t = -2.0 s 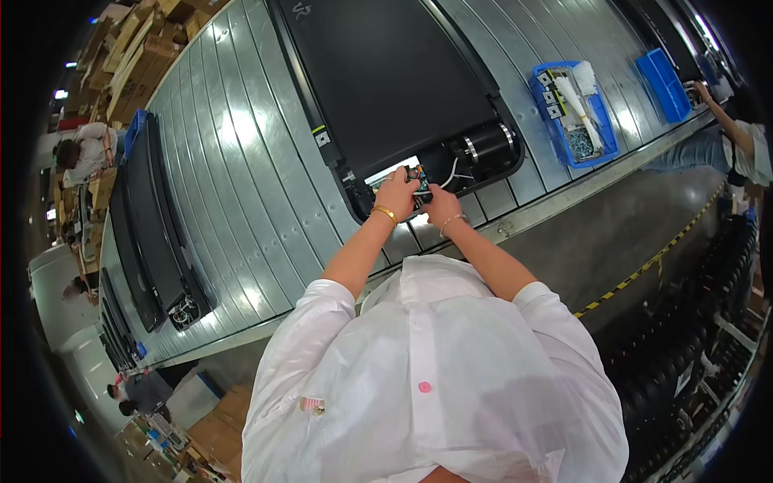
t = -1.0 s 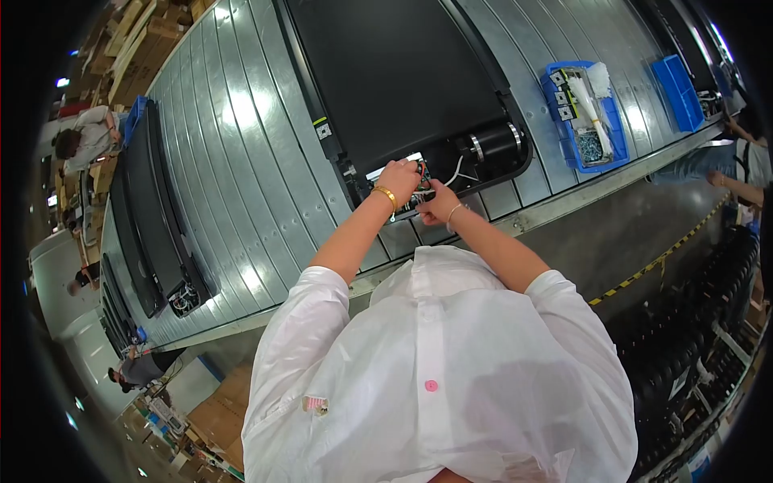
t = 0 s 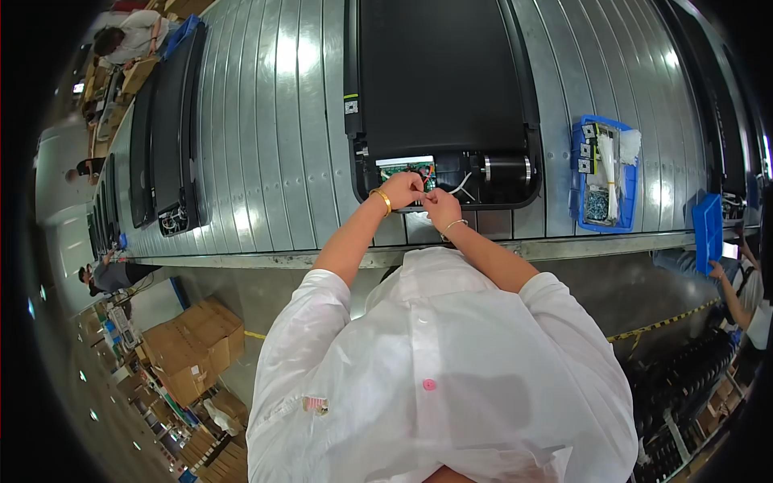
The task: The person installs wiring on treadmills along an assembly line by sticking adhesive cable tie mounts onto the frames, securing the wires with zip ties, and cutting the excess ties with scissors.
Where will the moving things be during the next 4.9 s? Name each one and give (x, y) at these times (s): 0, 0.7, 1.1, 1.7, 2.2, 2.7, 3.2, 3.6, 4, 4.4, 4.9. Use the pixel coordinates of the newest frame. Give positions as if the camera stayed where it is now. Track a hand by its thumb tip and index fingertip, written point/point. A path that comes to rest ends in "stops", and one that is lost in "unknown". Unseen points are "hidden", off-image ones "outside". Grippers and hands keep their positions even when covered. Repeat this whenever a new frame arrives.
white motor cable: (459, 187) (441, 194) (445, 194) (442, 195) (448, 193) (422, 192) stops
left hand: (419, 194)/(416, 192) (418, 193)/(419, 187) (417, 192)/(418, 187) (414, 193)/(418, 189) (416, 195)/(421, 191) (397, 200)/(400, 189) (409, 204)/(409, 193) (406, 207)/(402, 200) (403, 194)/(398, 190) (409, 196)/(407, 192) (414, 195)/(411, 193)
right hand: (424, 200)/(428, 200) (420, 205)/(424, 207) (420, 200)/(425, 201) (421, 203)/(425, 202) (420, 203)/(425, 200) (420, 197)/(422, 199) (420, 201)/(423, 201) (421, 203)/(424, 203) (416, 200)/(419, 199) (416, 203)/(418, 203) (424, 185)/(423, 183)

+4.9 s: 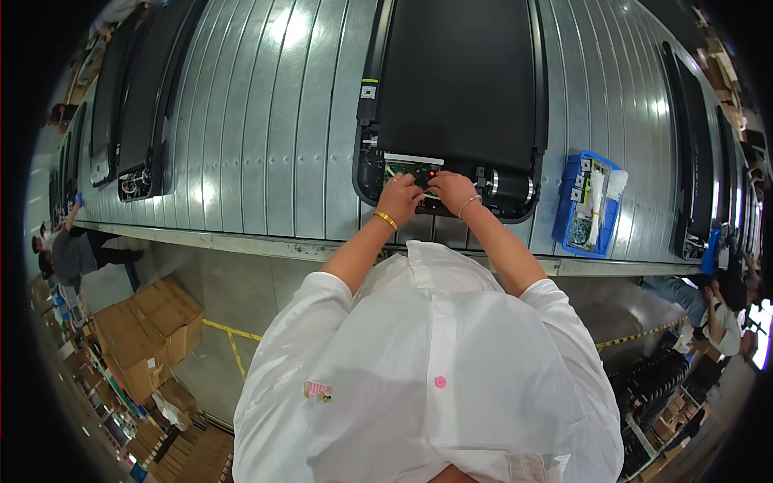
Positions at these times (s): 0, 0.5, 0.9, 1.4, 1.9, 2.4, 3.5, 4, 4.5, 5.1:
blue-handled scissors: hidden hidden hidden (604, 229) (604, 229) (604, 249) (436, 212) (481, 232) (466, 218) (576, 288)
white motor cable: (429, 196) (429, 195) (430, 195) (445, 201) stops
left hand: (422, 196)/(420, 193) (422, 194)/(419, 192) (423, 196)/(420, 192) (408, 202)/(408, 193) (412, 192)/(409, 189) (394, 210)/(402, 187) (429, 186)/(424, 183) (473, 204)/(470, 202) (470, 186)/(467, 183) (606, 252)/(602, 252)
right hand: (434, 188)/(433, 185) (432, 192)/(433, 186) (428, 191)/(429, 188) (528, 211)/(525, 214) (609, 257)/(608, 257) (606, 250)/(604, 250) (437, 238)/(455, 225) (482, 256)/(502, 247) (477, 243)/(492, 231) (592, 308)/(599, 305)

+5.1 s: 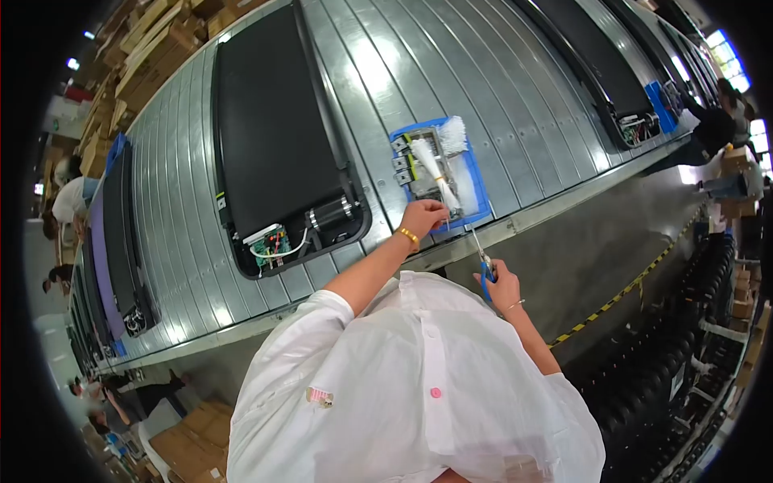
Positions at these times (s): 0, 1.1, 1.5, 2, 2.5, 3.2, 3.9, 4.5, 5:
blue parts bin: (440, 174) (438, 177) (449, 185) (554, 159) (588, 123) stops
blue-handled scissors: (484, 261) (582, 158) (603, 131) stops
square sticker with yellow strip: hidden hidden hidden hidden hidden (650, 122) (664, 115) (625, 88) (605, 78)
left hand: (444, 211)/(445, 213) (418, 187)/(413, 196) (436, 196)/(437, 197) (549, 173)/(544, 175) (582, 131)/(574, 131) (650, 122)/(649, 123) (666, 120)/(665, 118) (611, 98)/(605, 96) (589, 82)/(584, 86)
right hand: (475, 276)/(490, 267) (533, 296)/(535, 297) (575, 315)/(573, 317) (634, 280)/(631, 282) (649, 258)/(648, 260) (679, 141)/(677, 136) (664, 113)/(663, 113) (628, 87)/(627, 86) (605, 74)/(604, 74)

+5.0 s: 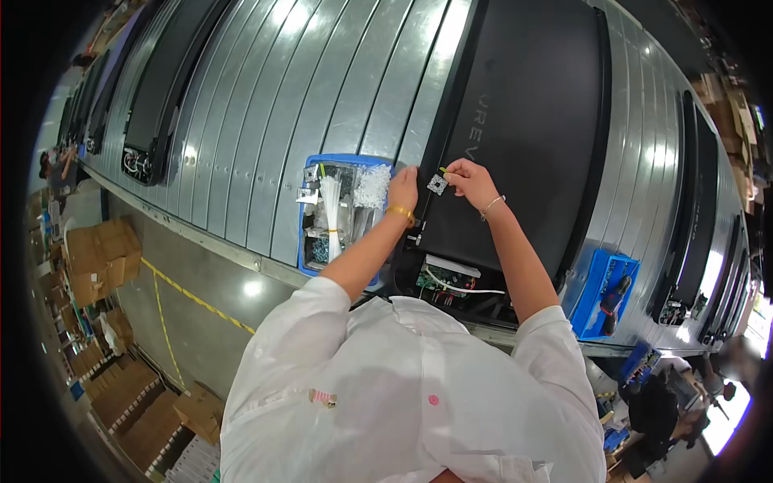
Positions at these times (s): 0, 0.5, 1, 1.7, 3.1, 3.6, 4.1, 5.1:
blue parts bin: (344, 217) (344, 217) (344, 217) (344, 217) (344, 217) (344, 217) (344, 217) (329, 228)
square sticker with yellow strip: (438, 182) (424, 187) (422, 188) hidden (421, 184) stops
left hand: (414, 170)/(413, 171) (419, 210)/(410, 197) (420, 211)/(411, 198) (420, 212)/(411, 199) (424, 194)/(410, 193) unknown
right hand: (446, 176)/(448, 175) (431, 180)/(434, 178) (429, 182)/(432, 179) unknown

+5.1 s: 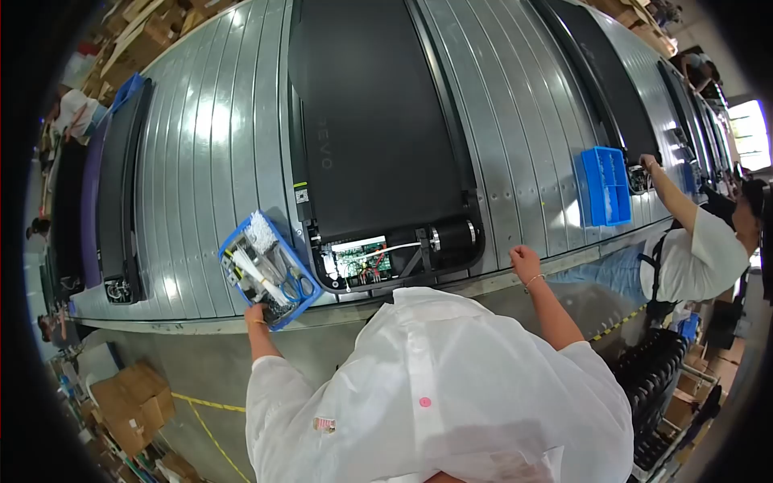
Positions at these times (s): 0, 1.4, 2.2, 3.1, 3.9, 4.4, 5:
blue parts bin: (268, 270) (520, 195) stops
long white zip tie: hidden hidden hidden (513, 262) (438, 290) (423, 272) (421, 263)
left hand: (264, 304)/(260, 299) (503, 226)/(493, 219) (525, 221)/(538, 204) (508, 261)/(510, 255) (405, 257)/(408, 251) (398, 254)/(401, 250) (401, 253)/(400, 253)
right hand: (510, 251)/(510, 255) (560, 222)/(558, 220) (545, 231)/(546, 230) (527, 270)/(525, 271) (463, 313)/(464, 315) (432, 281)/(434, 283) (423, 270)/(427, 272)

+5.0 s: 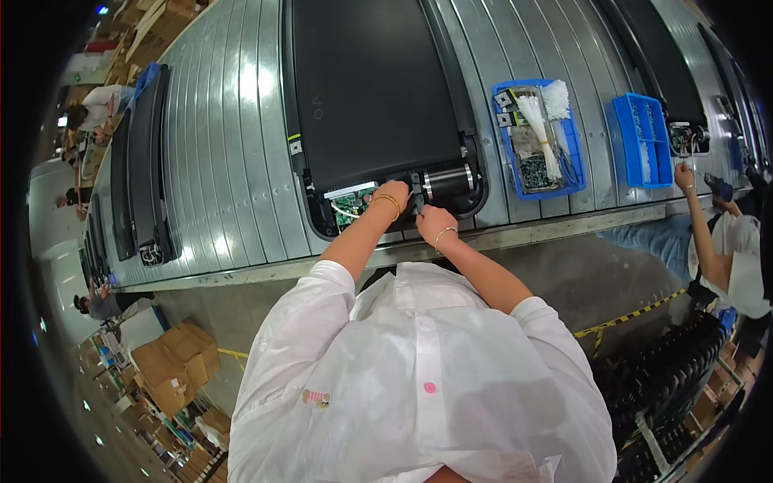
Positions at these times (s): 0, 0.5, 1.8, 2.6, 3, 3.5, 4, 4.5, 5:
long white zip tie: (418, 209) hidden (407, 212) (402, 213) hidden hidden hidden hidden hidden
left hand: (400, 199)/(400, 199) (400, 209)/(402, 205) (403, 215)/(403, 213) (401, 210)/(399, 207) (400, 210)/(400, 208) (401, 225)/(402, 215) (407, 231)/(400, 211) (409, 232)/(402, 211) (352, 224)/(352, 215)
right hand: (419, 217)/(425, 219) (411, 220)/(415, 220) (414, 218)/(416, 211) (407, 217)/(407, 218) (395, 216)/(397, 214) (549, 141)/(549, 142) (556, 105)/(558, 104) (576, 113)/(574, 112) (522, 203)/(519, 197)

